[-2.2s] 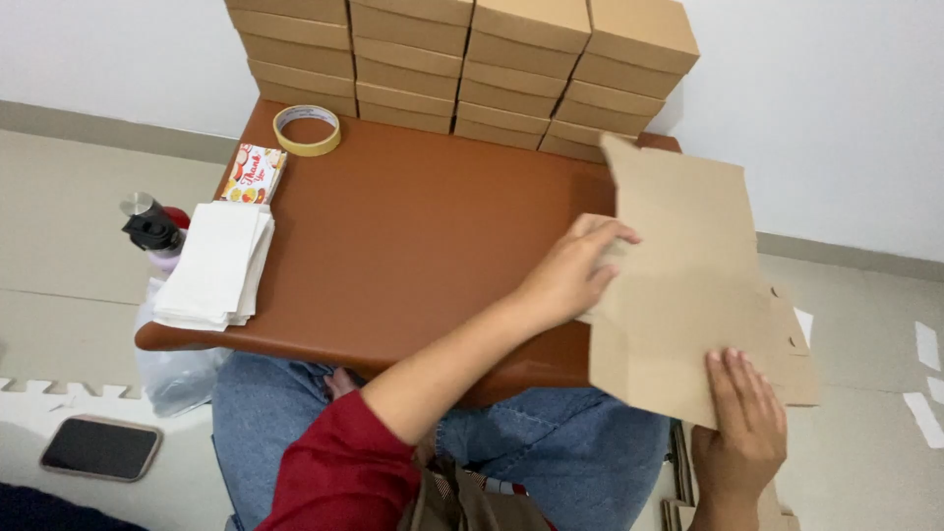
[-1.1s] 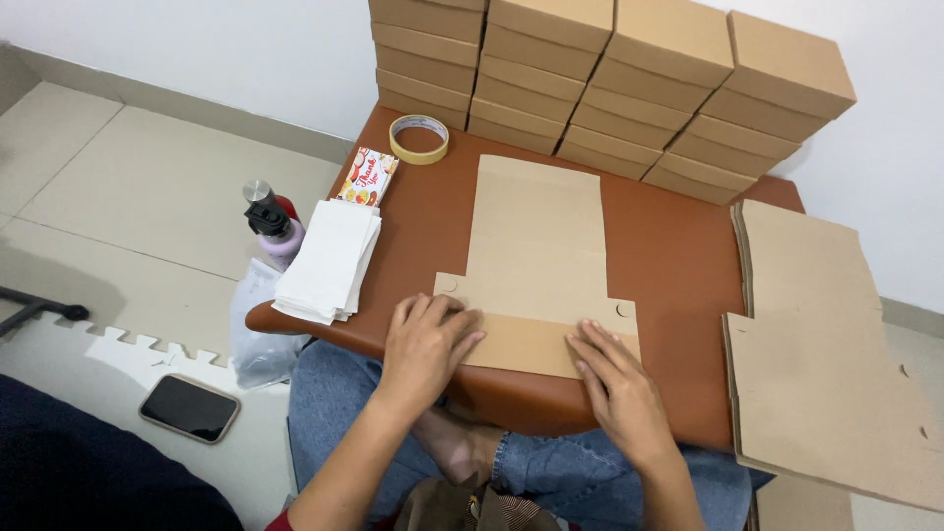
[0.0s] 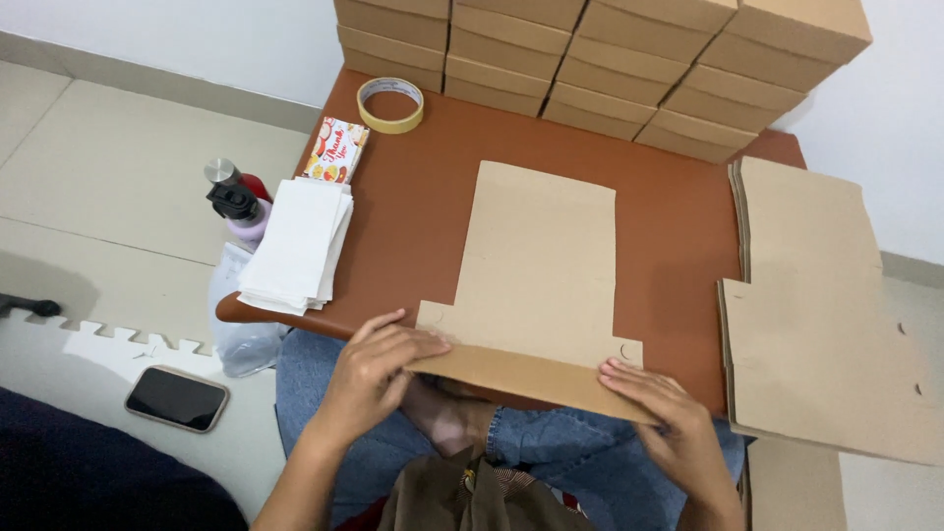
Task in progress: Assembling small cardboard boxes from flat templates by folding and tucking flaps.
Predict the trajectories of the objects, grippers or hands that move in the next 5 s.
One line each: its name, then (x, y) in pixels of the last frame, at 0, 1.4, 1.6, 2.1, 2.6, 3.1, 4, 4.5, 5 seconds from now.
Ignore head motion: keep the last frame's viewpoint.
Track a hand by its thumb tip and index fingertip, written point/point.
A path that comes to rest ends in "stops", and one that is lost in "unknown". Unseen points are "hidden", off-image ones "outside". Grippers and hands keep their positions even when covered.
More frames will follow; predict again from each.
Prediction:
brown cardboard box template: (535, 302) (545, 268) (547, 276) (537, 276) (525, 275) (528, 275) (584, 265) (533, 259) (528, 269)
left hand: (410, 360)/(444, 348) (509, 325)/(474, 266) (489, 289)/(473, 253) (526, 302)/(501, 245) (527, 303)/(501, 244) (528, 299)/(502, 243) (515, 349)/(498, 307) (513, 349)/(494, 274) (519, 343)/(523, 292)
right hand: (624, 410)/(604, 376) (593, 300)/(589, 267) (594, 343)/(595, 307) (601, 336)/(637, 309) (579, 275)/(591, 245) (580, 336)/(599, 296) (703, 310)/(721, 294) (570, 304)/(560, 281) (560, 335)/(571, 299)

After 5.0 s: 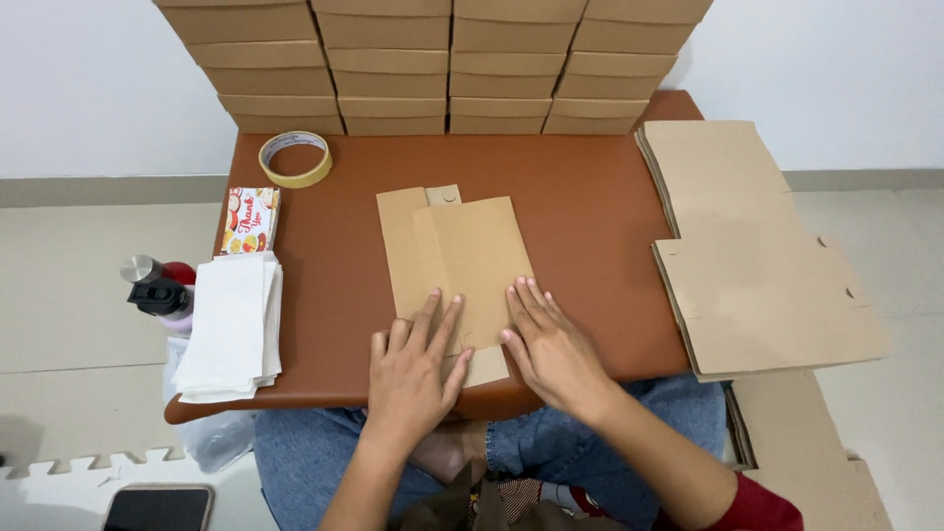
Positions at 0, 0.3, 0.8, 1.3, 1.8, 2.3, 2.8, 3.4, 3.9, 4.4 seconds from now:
brown cardboard box template: (460, 277) (457, 277) (459, 282) (464, 221) (471, 227) (473, 244) (469, 234) (470, 236) (464, 230) (456, 227)
left hand: (469, 350)/(461, 301) (470, 352)/(458, 303) (473, 355)/(438, 288) (516, 356)/(535, 312) (427, 312)/(444, 290) (482, 360)/(471, 329) (476, 370)/(495, 322) (510, 337)/(499, 335) (513, 329)/(505, 290) (490, 326)/(469, 285)
right hand: (506, 331)/(510, 294) (493, 234)/(496, 210) (533, 332)/(529, 295) (537, 165)/(534, 163) (573, 295)/(562, 288) (575, 351)/(588, 315) (510, 384)/(520, 330) (530, 327)/(573, 270) (544, 304)/(521, 259) (510, 317)/(508, 274)

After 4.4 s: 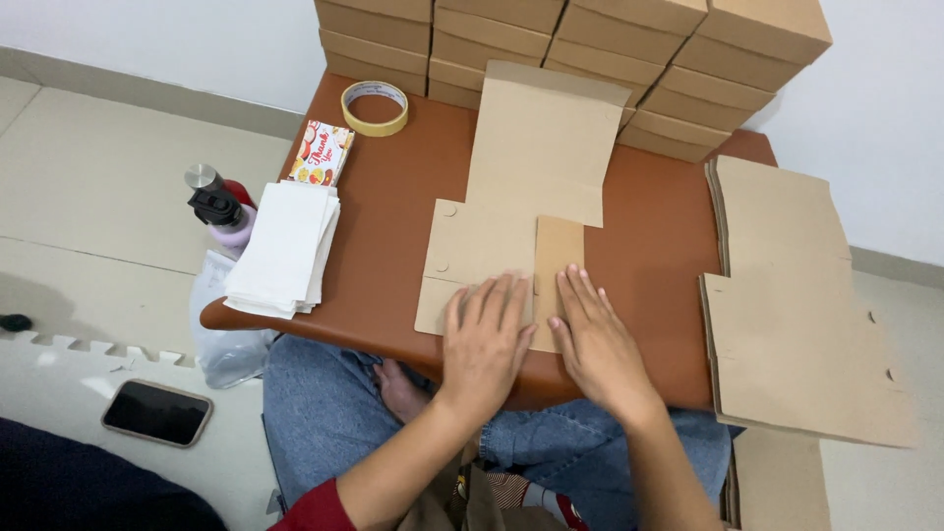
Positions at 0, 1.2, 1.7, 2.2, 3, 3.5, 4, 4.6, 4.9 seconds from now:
brown cardboard box template: (524, 221) (533, 223) (540, 221) (537, 222) (520, 250) (505, 255) (511, 250) (502, 244) (495, 242)
left hand: (534, 324)/(524, 279) (491, 327)/(493, 272) (479, 319)/(501, 258) (520, 283)/(509, 238) (496, 291)/(485, 223) (493, 334)/(503, 309) (496, 337)/(494, 335) (523, 334)/(515, 343) (526, 337)/(516, 347)
right hand: (555, 321)/(561, 278) (531, 345)/(520, 310) (527, 346)/(520, 309) (527, 346)/(520, 309) (630, 332)/(661, 308) (534, 401)/(557, 378) (560, 365)/(559, 371) (538, 321)/(542, 329) (538, 323)/(543, 334)

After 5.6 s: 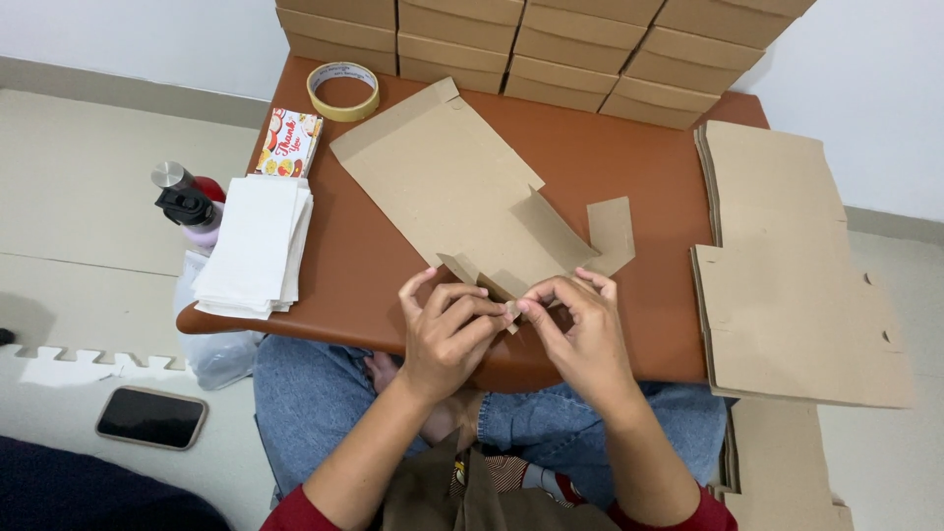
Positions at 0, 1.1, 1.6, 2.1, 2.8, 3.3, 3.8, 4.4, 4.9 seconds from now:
brown cardboard box template: (475, 221) (469, 209) (485, 212) (493, 224) (513, 233) (520, 240) (527, 243) stops
left hand: (509, 311)/(501, 324) (502, 304)/(498, 296) (455, 289)/(460, 301) (571, 318)/(560, 320) (495, 321)/(489, 314) (472, 330)/(473, 321) (467, 326)/(469, 325) stops
right hand: (518, 306)/(526, 312) (523, 291)/(512, 281) (629, 228)/(586, 263) (601, 304)/(575, 289) (546, 327)/(539, 330) (509, 334)/(500, 333) (497, 336)/(498, 355) stops

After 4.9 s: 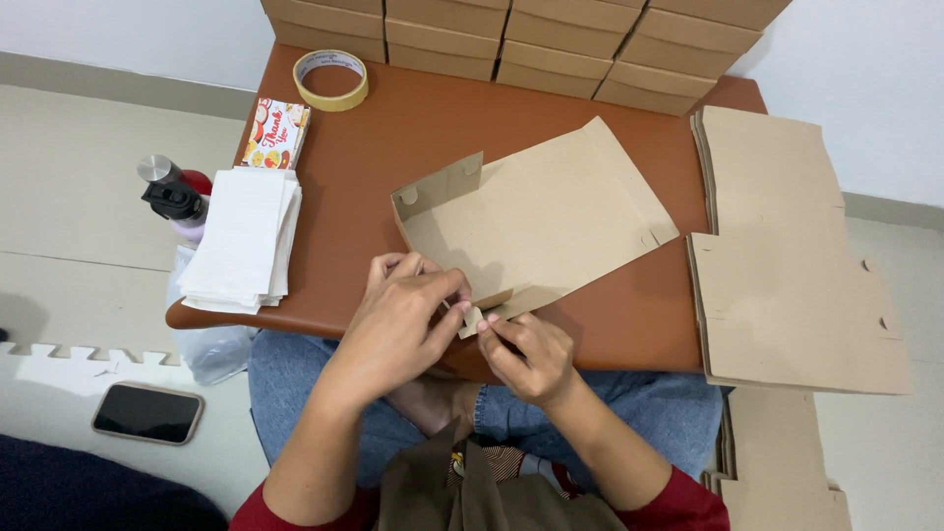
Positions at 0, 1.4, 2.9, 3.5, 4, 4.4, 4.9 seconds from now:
brown cardboard box template: (521, 229) (530, 240) (533, 237) (535, 237) (534, 234) (538, 232) (544, 249)
left hand: (457, 311)/(461, 310) (481, 301)/(481, 307) (514, 310)/(515, 322) (512, 304)/(507, 318) (511, 306)/(502, 319) (513, 310)/(518, 306) (506, 308)/(510, 317)
right hand: (485, 319)/(486, 336) (558, 327)/(551, 292) (530, 297)/(538, 301) (522, 298)/(532, 300) (527, 296)/(523, 304) (532, 296)/(509, 297) (525, 293)/(512, 306)

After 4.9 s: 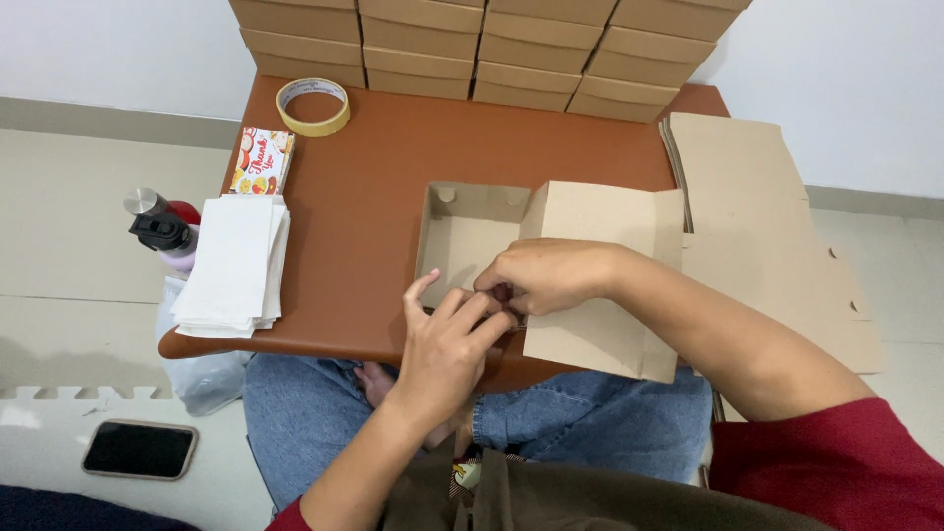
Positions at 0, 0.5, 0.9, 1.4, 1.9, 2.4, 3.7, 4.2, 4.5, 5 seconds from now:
brown cardboard box template: (531, 258) (505, 292) (491, 289) (482, 269) (478, 259) (459, 248) (479, 248) (477, 248) (479, 249) (490, 241)
left hand: (498, 317)/(503, 326) (443, 284)/(450, 289) (463, 298)/(478, 282) (452, 233)/(467, 231) (497, 331)/(495, 334) (452, 299)/(457, 296) (499, 301)/(499, 304) (501, 300)/(500, 310) (499, 300)/(501, 306) (490, 298)/(492, 296)
right hand: (516, 302)/(504, 316) (526, 302)/(518, 284) (505, 303)/(499, 302) (554, 312)/(548, 301) (536, 307)/(529, 302) (543, 305)/(537, 303) (517, 315)/(518, 329) (512, 313)/(516, 329) (512, 307)/(516, 323) (512, 298)/(511, 315)

